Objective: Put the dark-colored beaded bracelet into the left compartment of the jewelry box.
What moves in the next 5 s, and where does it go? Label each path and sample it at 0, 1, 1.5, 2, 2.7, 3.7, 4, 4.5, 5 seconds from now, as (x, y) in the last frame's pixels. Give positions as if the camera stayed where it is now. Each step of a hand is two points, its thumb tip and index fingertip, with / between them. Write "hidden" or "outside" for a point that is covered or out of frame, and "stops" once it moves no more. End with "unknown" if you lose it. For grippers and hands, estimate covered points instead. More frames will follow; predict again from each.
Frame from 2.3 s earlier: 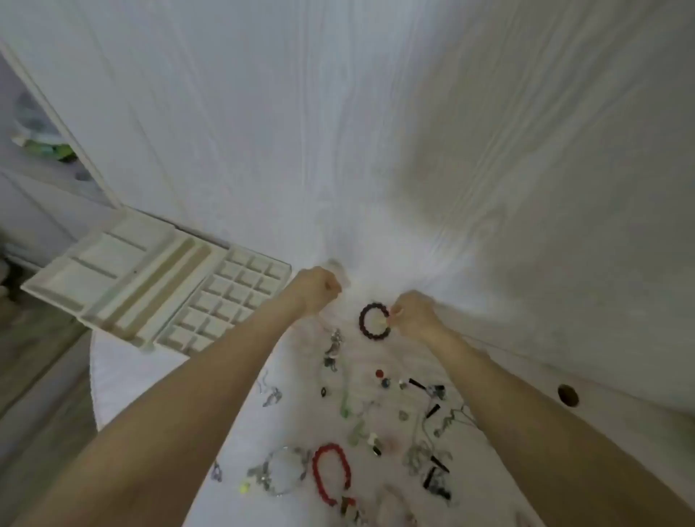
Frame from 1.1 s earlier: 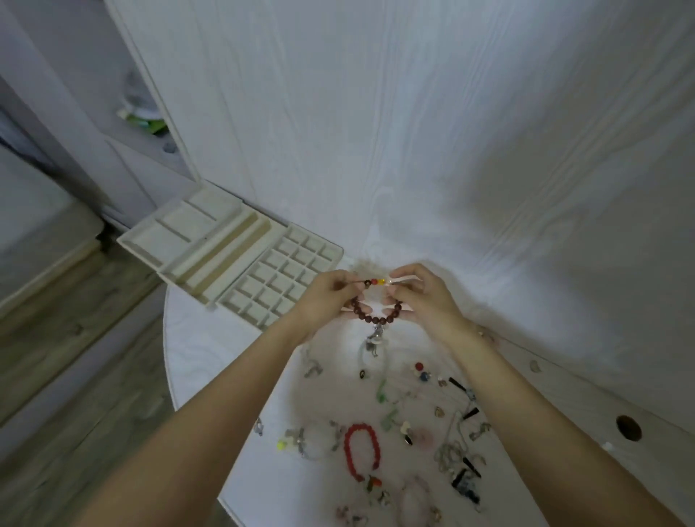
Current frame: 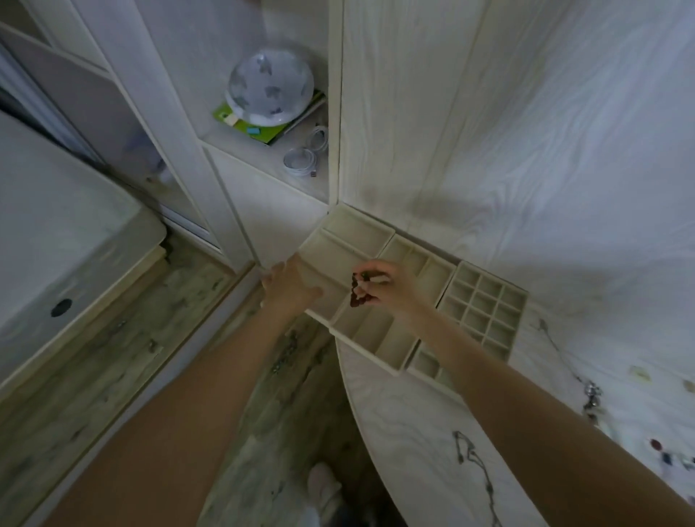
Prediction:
dark beaded bracelet: (362, 289) (324, 298) (327, 299) (329, 301) (336, 303) stops
translucent white beaded bracelet: (600, 433) (600, 433) (600, 433) (600, 433) (600, 433) (610, 427) (633, 398) (411, 322) (299, 276)
left hand: (322, 287)/(299, 251) (302, 294)/(306, 270) (335, 333)/(332, 284) (334, 334)/(334, 308) (384, 293)/(383, 288) (597, 407)/(587, 408) (611, 391)/(616, 381) (392, 307)/(393, 288) (287, 267)/(294, 256)
right hand: (360, 285)/(350, 276) (338, 299)/(334, 289) (332, 341)/(346, 283) (335, 340)/(346, 283) (425, 325)/(430, 294) (626, 421)/(638, 426) (636, 408)/(635, 381) (421, 314)/(418, 310) (311, 283)/(307, 278)

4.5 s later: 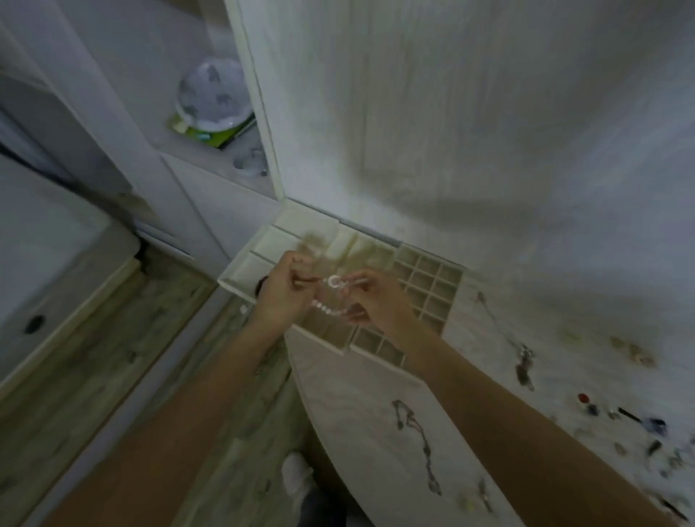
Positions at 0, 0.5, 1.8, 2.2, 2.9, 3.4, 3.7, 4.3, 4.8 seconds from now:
translucent white beaded bracelet: (331, 296) (237, 265) (251, 272) (255, 271) hidden hidden hidden (262, 273) (259, 275)
left hand: (316, 285)/(312, 266) (227, 259)/(233, 247) (248, 285)/(246, 263) (305, 338)/(306, 267) (297, 284)/(288, 260) (262, 286)/(277, 273) (264, 278)/(272, 270) (245, 275)/(242, 274) (263, 274)/(271, 275)
right hand: (342, 289)/(340, 286) (252, 272)/(247, 268) (289, 284)/(302, 251) (313, 325)/(345, 264) (337, 350)/(355, 280) (339, 350)/(355, 278) (314, 342)/(331, 272) (305, 333)/(307, 272) (306, 331)/(307, 272)

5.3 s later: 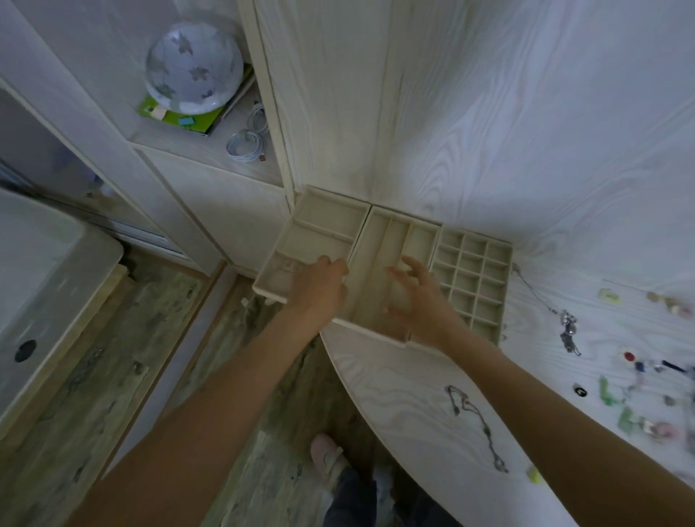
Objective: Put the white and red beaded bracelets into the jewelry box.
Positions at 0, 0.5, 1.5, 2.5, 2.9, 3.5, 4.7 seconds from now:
silver bangle: hidden (558, 456) (558, 456) (605, 368) (555, 316) (362, 257) (331, 251)
red beaded bracelet: hidden (609, 460) (609, 460) (648, 368) (608, 323) (405, 276) hidden
left hand: (338, 277)/(341, 269) (545, 327)/(549, 317) (602, 453)/(590, 427) (609, 341)/(623, 360) (553, 288)/(571, 303) (357, 235)/(365, 242) (310, 254)/(313, 245)
right hand: (382, 306)/(385, 263) (587, 362)/(587, 340) (633, 438)/(639, 410) (655, 356)/(650, 358) (599, 294)/(609, 321) (380, 253)/(382, 266) (352, 243)/(352, 250)

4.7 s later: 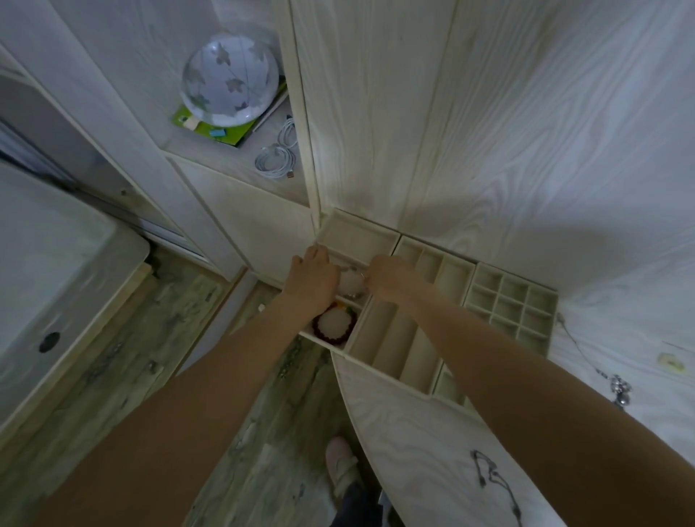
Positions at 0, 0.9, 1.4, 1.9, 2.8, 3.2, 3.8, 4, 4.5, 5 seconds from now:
red beaded bracelet: hidden hidden hidden hidden (385, 282) (343, 275) (323, 264) (321, 264) (324, 266) (325, 269)
left hand: (330, 285)/(334, 275) (332, 270)/(327, 270) (337, 274)/(321, 278) (333, 288)/(344, 279) (359, 270)/(367, 277) (323, 263)/(326, 263) (316, 263)/(314, 266) (315, 262)/(305, 263) (312, 289)/(321, 273) (318, 292)/(336, 269)
right hand: (375, 276)/(375, 284) (367, 262)/(361, 264) (361, 260)/(357, 260) (366, 280)/(364, 287) (389, 270)/(384, 270) (356, 276)/(354, 274) (331, 250)/(327, 254) (324, 253)/(323, 249) (347, 256)/(339, 251) (343, 263)/(341, 260)

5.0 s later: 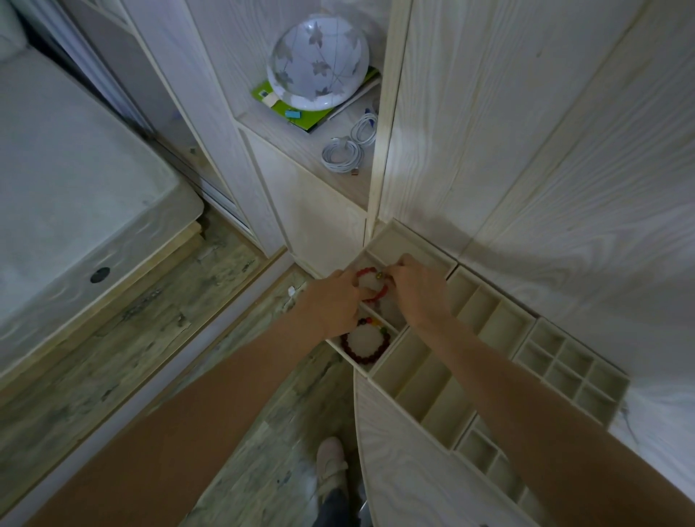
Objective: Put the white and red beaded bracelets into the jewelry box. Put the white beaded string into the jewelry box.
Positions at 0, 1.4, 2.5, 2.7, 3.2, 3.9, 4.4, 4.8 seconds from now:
left hand: (356, 303)/(380, 283) (353, 293)/(358, 284) (364, 300)/(376, 285) (356, 304)/(375, 289) (362, 299)/(375, 287) outside/(672, 517) outside outside
right hand: (389, 279)/(388, 275) (389, 259)/(390, 256) (390, 271)/(392, 280) (382, 274)/(396, 280) (404, 287)/(407, 290) outside outside outside

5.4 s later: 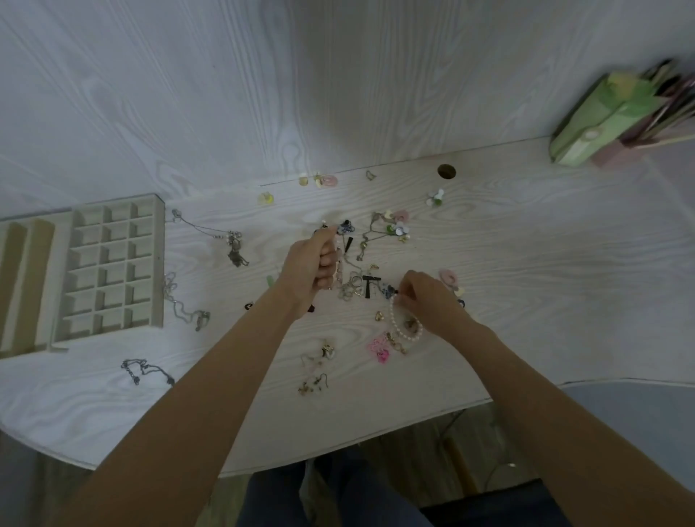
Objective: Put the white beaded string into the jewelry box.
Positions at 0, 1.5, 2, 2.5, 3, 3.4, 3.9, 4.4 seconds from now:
pale pink beaded bracelet: (338, 266) outside outside outside outside outside outside outside
white pearl bracelet: (406, 317) outside outside outside outside outside outside outside
left hand: (337, 228)/(320, 253) outside outside outside outside outside outside outside
right hand: (400, 294)/(404, 295) outside outside outside outside outside outside outside

